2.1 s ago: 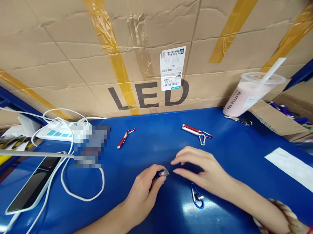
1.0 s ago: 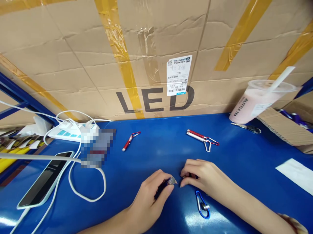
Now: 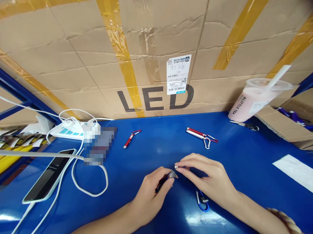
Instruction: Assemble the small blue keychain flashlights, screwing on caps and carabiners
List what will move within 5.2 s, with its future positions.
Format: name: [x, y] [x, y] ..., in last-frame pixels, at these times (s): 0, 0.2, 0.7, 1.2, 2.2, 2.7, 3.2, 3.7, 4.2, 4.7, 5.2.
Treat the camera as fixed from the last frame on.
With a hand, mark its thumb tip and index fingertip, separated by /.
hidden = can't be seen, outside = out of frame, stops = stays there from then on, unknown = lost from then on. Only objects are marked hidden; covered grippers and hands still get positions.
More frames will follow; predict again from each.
blue carabiner clip: [202, 201] [202, 201] [202, 201] [202, 201] [202, 201] [202, 199] [190, 188] [180, 172] [180, 167] [196, 155] [193, 154]
silver button battery: [176, 167] [173, 173] [173, 177] hidden hidden hidden hidden hidden hidden hidden hidden
silver button battery: [207, 187] [207, 187] [207, 187] [207, 187] [175, 175] hidden hidden hidden hidden hidden hidden
left hand: [173, 177]/[175, 182] [173, 177]/[177, 182] [173, 178]/[176, 181] [171, 176]/[176, 179] [173, 178]/[178, 179] [169, 174]/[174, 176] [170, 172]/[173, 175] [169, 173]/[173, 176] [170, 173]/[174, 176] [171, 174]/[175, 178] [171, 175]/[176, 181]
right hand: [179, 168]/[176, 167] [176, 175]/[174, 174] [175, 182]/[174, 181] [199, 183]/[198, 174] [179, 175]/[175, 175] [195, 200]/[194, 190] [194, 195]/[193, 189] [185, 174]/[183, 175] [183, 164]/[181, 165] [195, 145]/[183, 143] [192, 146]/[181, 143]

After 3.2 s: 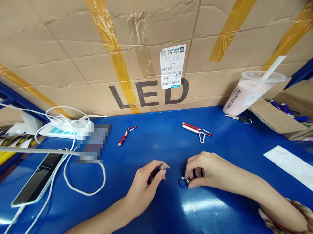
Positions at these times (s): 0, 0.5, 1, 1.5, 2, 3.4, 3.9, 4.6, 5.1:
small blue flashlight body: [158, 170] [158, 170] [159, 170] [160, 170] [160, 172] [162, 174] [167, 180] [167, 179] [164, 173]
blue carabiner clip: [184, 182] [175, 167] [174, 162] [190, 150] [186, 149] [180, 176] [181, 184] [179, 188] [174, 178]
left hand: [164, 168]/[168, 170] [163, 169]/[167, 171] [164, 169]/[168, 172] [165, 170]/[169, 174] [165, 171]/[170, 176] [167, 174]/[170, 178] [168, 182]/[172, 181] [167, 180]/[172, 172] [163, 174]/[172, 170]
right hand: [189, 189]/[187, 183] [179, 169]/[177, 170] [177, 160]/[175, 160] [189, 140]/[178, 138] [185, 141]/[175, 138] [170, 170]/[175, 172] [171, 184]/[176, 175] [168, 173]/[183, 192] [169, 165]/[177, 180]

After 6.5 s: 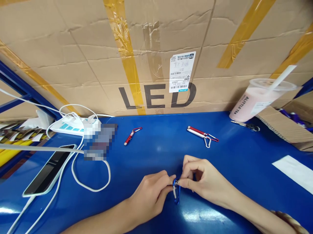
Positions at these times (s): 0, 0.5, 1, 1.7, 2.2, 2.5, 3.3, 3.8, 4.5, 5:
small blue flashlight body: [172, 184] [171, 179] [168, 179] [168, 181] [169, 180] [173, 185] [169, 177] [165, 174] [169, 182] [170, 181]
blue carabiner clip: [176, 192] [176, 187] [176, 185] [184, 174] [180, 178] [184, 189] [180, 186] [175, 173] [177, 179] [178, 191]
left hand: [171, 183]/[174, 191] [171, 180]/[180, 176] [171, 179]/[181, 177] [175, 182]/[180, 182] [174, 181]/[179, 181] [175, 185]/[181, 189] [171, 178]/[177, 178] [168, 174]/[175, 175] [171, 182]/[174, 184] [171, 181]/[178, 178]
right hand: [174, 180]/[185, 186] [175, 176]/[182, 181] [175, 187]/[167, 171] [177, 175]/[176, 177] [175, 177]/[178, 178] [178, 185]/[183, 186] [172, 175]/[178, 179] [178, 173]/[176, 171] [179, 176]/[180, 183] [175, 177]/[180, 185]

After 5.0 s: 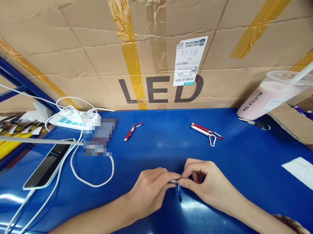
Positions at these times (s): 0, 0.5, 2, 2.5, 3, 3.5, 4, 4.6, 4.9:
small blue flashlight body: [172, 181] [169, 173] [171, 181] [167, 172] [170, 176] [169, 174] [170, 177] [172, 181] [170, 179]
blue carabiner clip: [179, 192] [177, 177] [179, 191] [175, 182] [182, 174] [178, 176] [179, 179] [180, 186] [175, 186]
left hand: [172, 182]/[180, 178] [171, 173]/[178, 172] [173, 181]/[181, 179] [169, 172]/[176, 171] [173, 176]/[179, 180] [172, 175]/[178, 177] [173, 177]/[179, 178] [173, 182]/[178, 187] [169, 178]/[170, 184]
right hand: [177, 177]/[182, 185] [175, 174]/[181, 174] [177, 183]/[184, 186] [178, 180]/[171, 171] [178, 179]/[178, 169] [180, 177]/[177, 173] [180, 179]/[178, 178] [175, 180]/[180, 182] [173, 176]/[176, 178]

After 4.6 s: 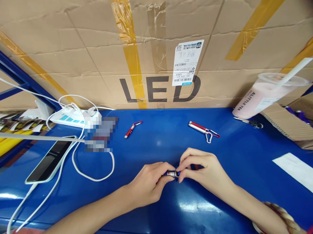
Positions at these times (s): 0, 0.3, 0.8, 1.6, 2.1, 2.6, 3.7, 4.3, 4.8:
small blue flashlight body: [170, 174] [168, 172] [172, 170] [165, 160] [159, 157] [158, 163] [159, 165] [160, 166] [157, 163]
blue carabiner clip: [178, 177] [174, 178] [175, 179] [179, 158] [181, 163] [175, 168] [172, 164] [176, 169] [174, 166]
left hand: [171, 174]/[176, 179] [168, 170]/[168, 177] [167, 169]/[179, 166] [166, 161]/[173, 158] [163, 156]/[166, 159] [170, 163]/[168, 165] [172, 169]/[166, 171] [173, 170]/[166, 171] [168, 160]/[162, 167]
right hand: [173, 171]/[178, 174] [171, 169]/[174, 171] [172, 171]/[178, 174] [174, 164]/[172, 162] [178, 154]/[171, 156] [174, 162]/[167, 150] [173, 167]/[172, 166] [180, 170]/[180, 172] [174, 174]/[168, 165]

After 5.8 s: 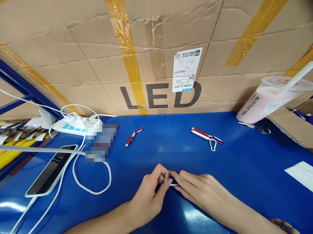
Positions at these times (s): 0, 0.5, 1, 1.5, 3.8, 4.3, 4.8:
small blue flashlight body: [161, 179] [161, 181] [162, 183] [161, 181] hidden hidden [164, 186]
blue carabiner clip: [173, 181] [174, 182] [175, 181] [175, 174] [176, 168] stops
right hand: [179, 185]/[171, 175] [179, 186]/[171, 176] [179, 183]/[173, 176] [182, 180]/[175, 175] unknown

